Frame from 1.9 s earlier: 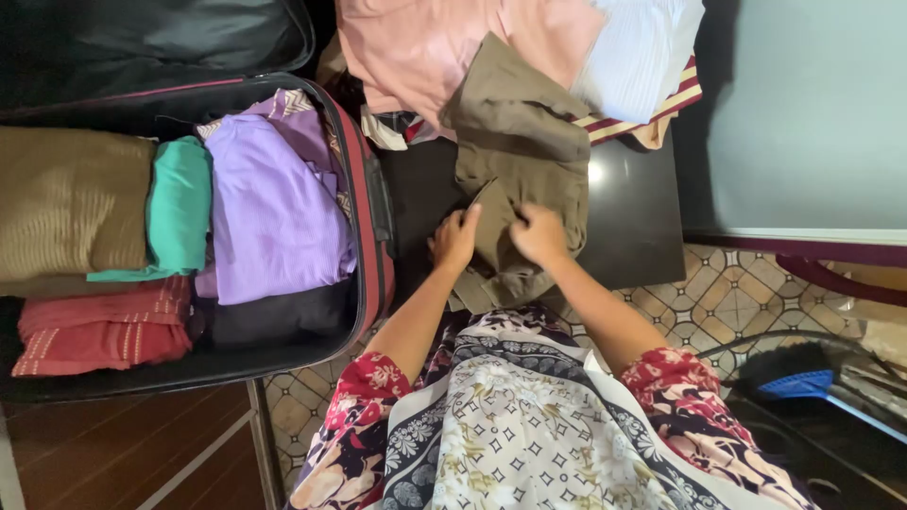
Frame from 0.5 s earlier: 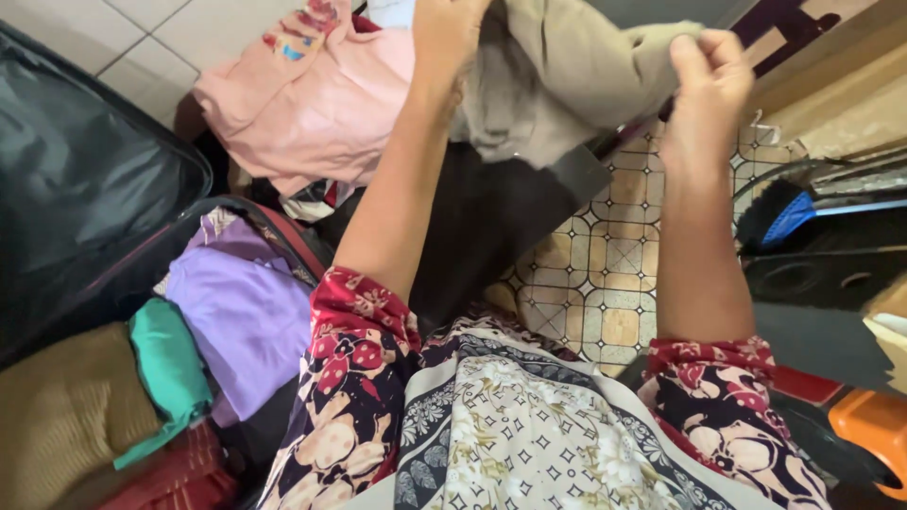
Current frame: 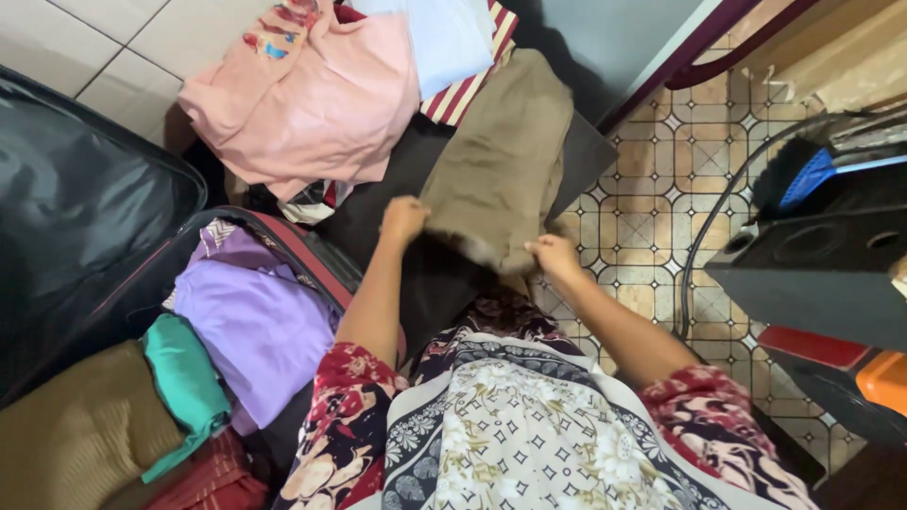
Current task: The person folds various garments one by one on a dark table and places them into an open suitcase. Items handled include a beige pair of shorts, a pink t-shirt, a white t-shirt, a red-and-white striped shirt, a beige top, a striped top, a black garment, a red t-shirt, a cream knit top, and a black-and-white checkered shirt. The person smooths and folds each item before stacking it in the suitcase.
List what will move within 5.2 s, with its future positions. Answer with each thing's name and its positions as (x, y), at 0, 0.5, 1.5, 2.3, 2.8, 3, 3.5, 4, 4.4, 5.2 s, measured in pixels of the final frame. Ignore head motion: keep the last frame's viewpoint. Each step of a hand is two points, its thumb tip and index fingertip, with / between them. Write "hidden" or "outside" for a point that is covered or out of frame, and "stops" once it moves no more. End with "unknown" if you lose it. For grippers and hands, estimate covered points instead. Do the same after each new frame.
beige shorts: (499, 163) (498, 185) (493, 206) (521, 163) (506, 152) (491, 148) (412, 158) (160, 256) (245, 250) (226, 296)
left hand: (429, 210)/(423, 205) (425, 235)/(412, 222) (404, 247)/(397, 243) (461, 113)/(439, 103) (497, 184)/(475, 179) (490, 176)/(470, 155) (404, 256)/(366, 211) (174, 357)/(116, 326) (236, 316)/(200, 295) (256, 262)/(214, 245)
right hand: (525, 244)/(527, 246) (511, 256)/(513, 258) (509, 284)/(510, 290) (632, 170)/(621, 174) (524, 202)/(536, 169) (487, 156)/(506, 117) (403, 171)/(399, 141) (140, 244)/(138, 214) (235, 291)/(207, 268) (330, 148)/(328, 152)

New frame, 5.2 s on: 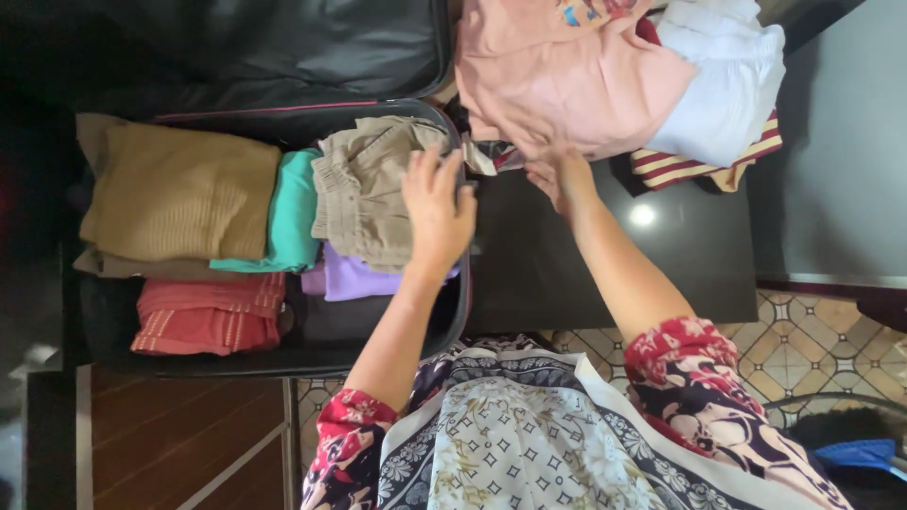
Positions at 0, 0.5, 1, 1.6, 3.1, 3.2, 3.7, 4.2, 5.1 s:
beige shorts: (377, 191) (431, 177) stops
pink printed t-shirt: (567, 78) (579, 67) (577, 69) (654, 74) (592, 187) (595, 194) (579, 242) (695, 238) (823, 248)
left hand: (465, 193)/(456, 157) (553, 195)/(552, 166) (568, 177)/(567, 146) (586, 133)/(587, 120) (546, 157)/(497, 153) (565, 168)/(530, 144) (538, 205)/(534, 198) (663, 138)/(685, 110) unknown
right hand: (555, 142)/(540, 140) (592, 120)/(585, 125) (595, 128)/(591, 129) (720, 156)/(725, 137) (625, 165)/(631, 128) (618, 190)/(613, 158) (631, 257)/(630, 239) (765, 242)/(793, 208) outside

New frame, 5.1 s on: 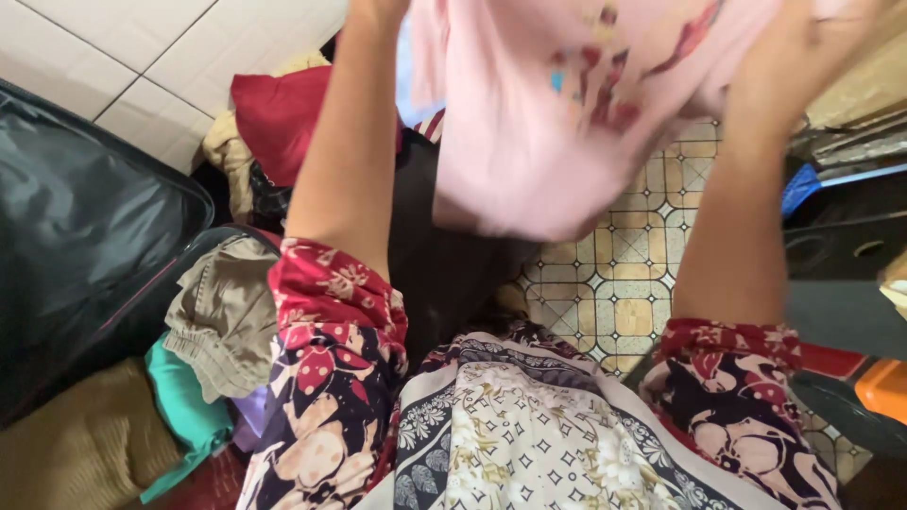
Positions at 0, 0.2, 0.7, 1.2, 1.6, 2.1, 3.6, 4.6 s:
pink printed t-shirt: (574, 99) (638, 66) (451, 162) (471, 144) (465, 138) (453, 151) (459, 125) (460, 123)
right hand: outside (826, 40)/(839, 15) (437, 305)/(422, 277) (511, 240)/(499, 224) (547, 238)/(520, 220) (532, 199)/(524, 204) (497, 199)/(485, 199) (555, 137)/(538, 125)

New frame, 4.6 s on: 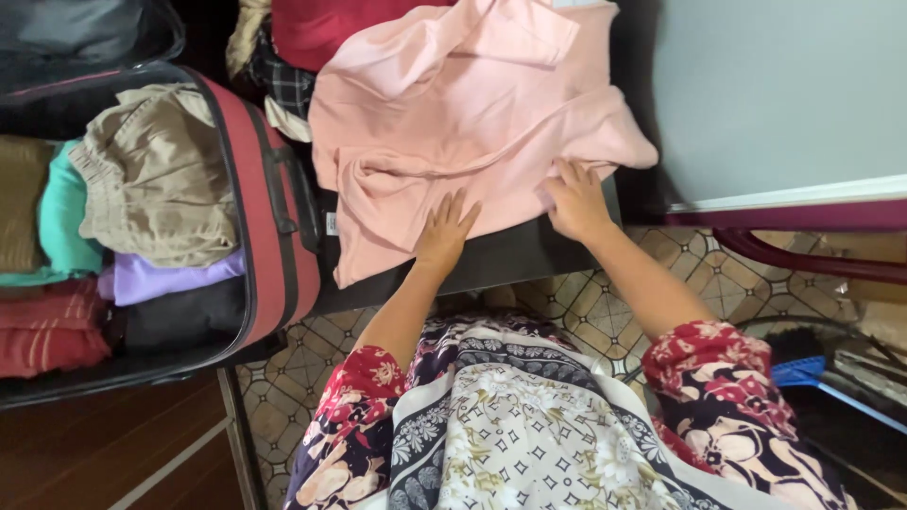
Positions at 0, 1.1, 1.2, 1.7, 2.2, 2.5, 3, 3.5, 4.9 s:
pink printed t-shirt: (475, 135) (469, 176) (469, 174) (478, 173) (476, 183) (477, 179) (463, 189) (469, 205) (473, 207)
left hand: (454, 232)/(476, 201) (372, 253)/(348, 225) (371, 253)/(353, 227) (375, 251)/(375, 231) (471, 178)/(443, 122) (447, 129)/(427, 88) (360, 126)/(358, 108) (365, 210)/(361, 185) (381, 182)/(367, 160)
right hand: (556, 206)/(547, 186) (463, 139)/(463, 125) (477, 113)/(477, 101) (555, 157)/(556, 136) (520, 112)/(523, 104) (488, 133)/(486, 89) (537, 108)/(541, 101) (460, 210)/(466, 197) (590, 139)/(610, 120)

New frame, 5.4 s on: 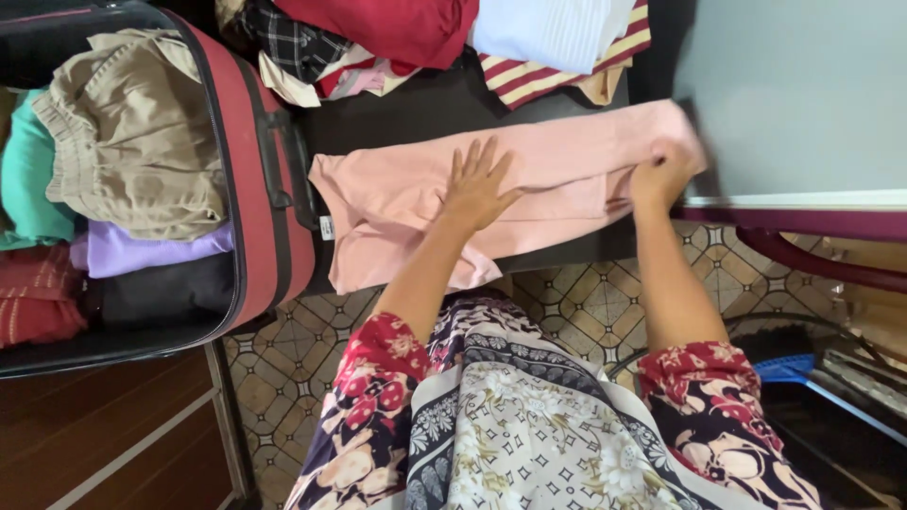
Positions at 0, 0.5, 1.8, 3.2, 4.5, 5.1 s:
pink printed t-shirt: (496, 195) (472, 194) (475, 204) (448, 200) (440, 208) (436, 208)
left hand: (520, 191)/(512, 153) (403, 224)/(416, 206) (559, 210)/(557, 170) (486, 201)/(469, 180) (497, 219)/(481, 182) (373, 187)/(388, 186)
right hand: (659, 154)/(660, 142) (472, 260)/(473, 249) (633, 194)/(641, 206) (475, 141)/(480, 98) (532, 180)/(549, 168) (434, 193)/(434, 161)

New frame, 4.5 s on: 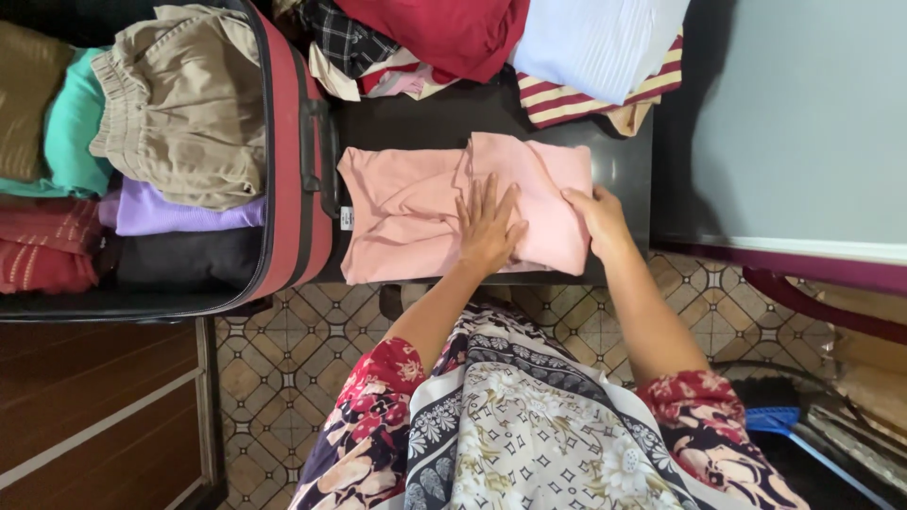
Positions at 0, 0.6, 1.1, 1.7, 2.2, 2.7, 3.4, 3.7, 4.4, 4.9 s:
pink printed t-shirt: (468, 208) (466, 208) (466, 206) (470, 198) (470, 183) (477, 194) (482, 198) (433, 157) (55, 120) (121, 127)
left hand: (523, 226)/(512, 188) (407, 179)/(417, 181) (423, 202)/(421, 197) (411, 176)/(427, 173) (397, 179)/(399, 167) (421, 190)/(417, 195) (427, 187)/(427, 198) (358, 157)/(368, 162) (55, 109)/(8, 66) (118, 122)/(81, 77)
right hand: (565, 192)/(579, 183) (473, 191)/(476, 160) (490, 181)/(519, 144) (479, 196)/(472, 167) (486, 224)/(474, 200) (516, 177)/(535, 148) (519, 170)/(516, 174) (491, 131)/(485, 132) (82, 114)/(49, 45) (133, 137)/(123, 82)

